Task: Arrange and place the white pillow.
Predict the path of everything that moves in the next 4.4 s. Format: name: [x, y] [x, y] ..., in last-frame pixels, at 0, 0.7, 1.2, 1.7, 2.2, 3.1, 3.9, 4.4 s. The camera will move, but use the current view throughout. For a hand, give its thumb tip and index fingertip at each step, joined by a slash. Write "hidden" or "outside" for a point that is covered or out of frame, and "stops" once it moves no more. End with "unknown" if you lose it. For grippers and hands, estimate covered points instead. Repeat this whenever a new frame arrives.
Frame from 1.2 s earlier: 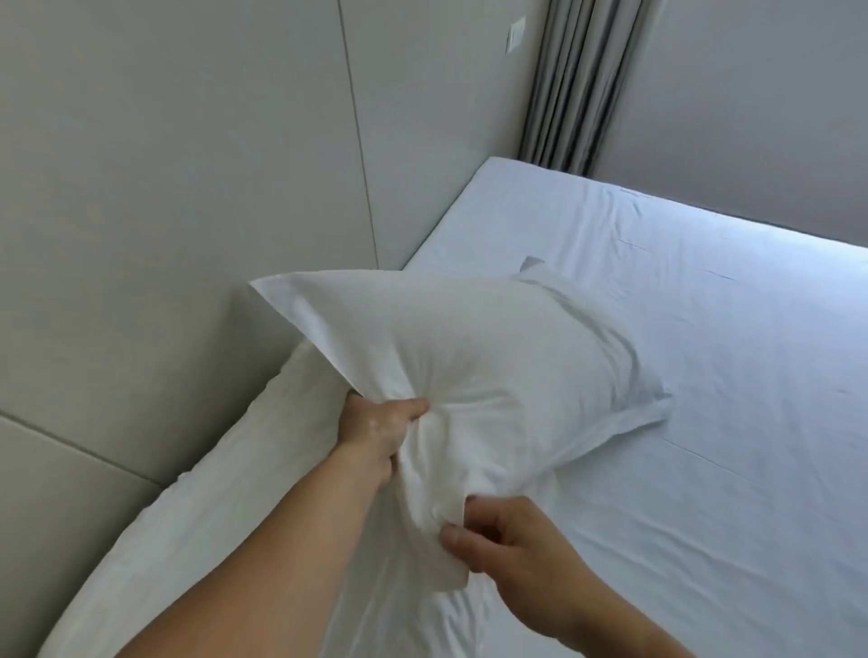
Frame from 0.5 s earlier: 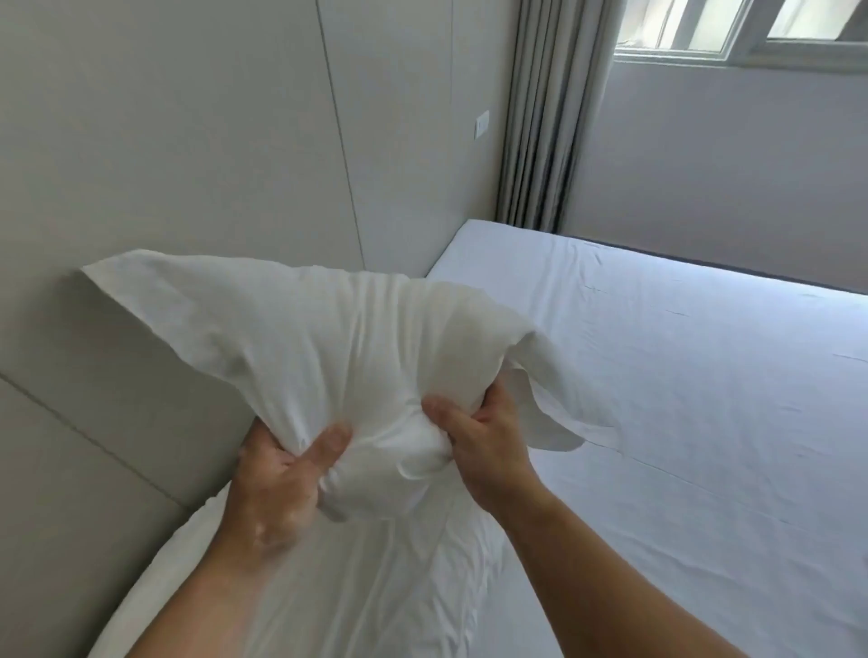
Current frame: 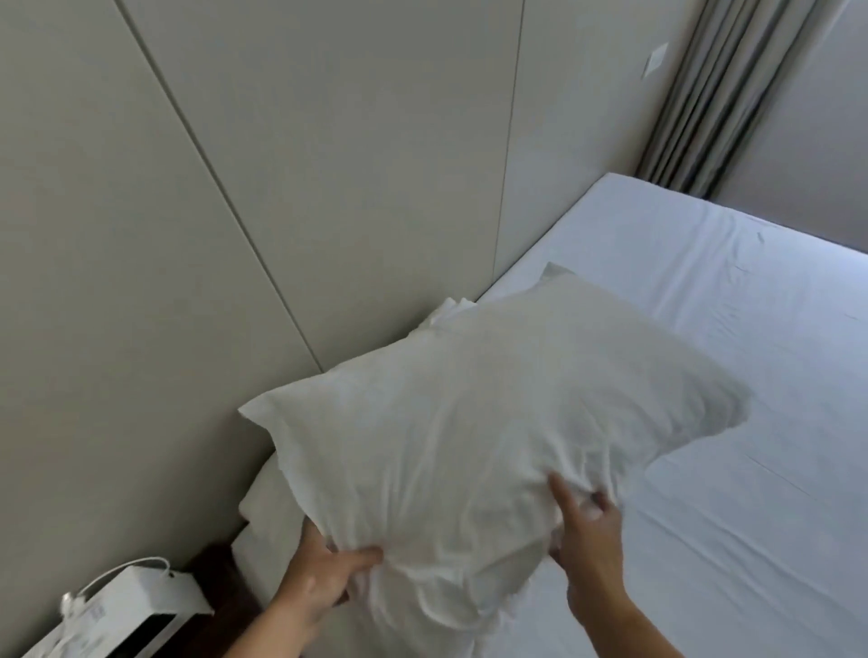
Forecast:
white pillow: [488, 427] [503, 443] [422, 408] [405, 428] [408, 444] hidden [382, 349] [382, 349]
white pillow: hidden hidden hidden hidden outside outside outside [839, 624]
left hand: [393, 556]/[346, 506] [471, 370]/[445, 350] [354, 354]/[335, 330] [468, 456]/[433, 380] [462, 478]/[439, 409] outside outside [750, 524]/[676, 365]
right hand: [542, 476]/[587, 481] [528, 440]/[583, 424] [455, 446]/[519, 412] [458, 517]/[472, 496] [480, 570]/[497, 565] outside unknown

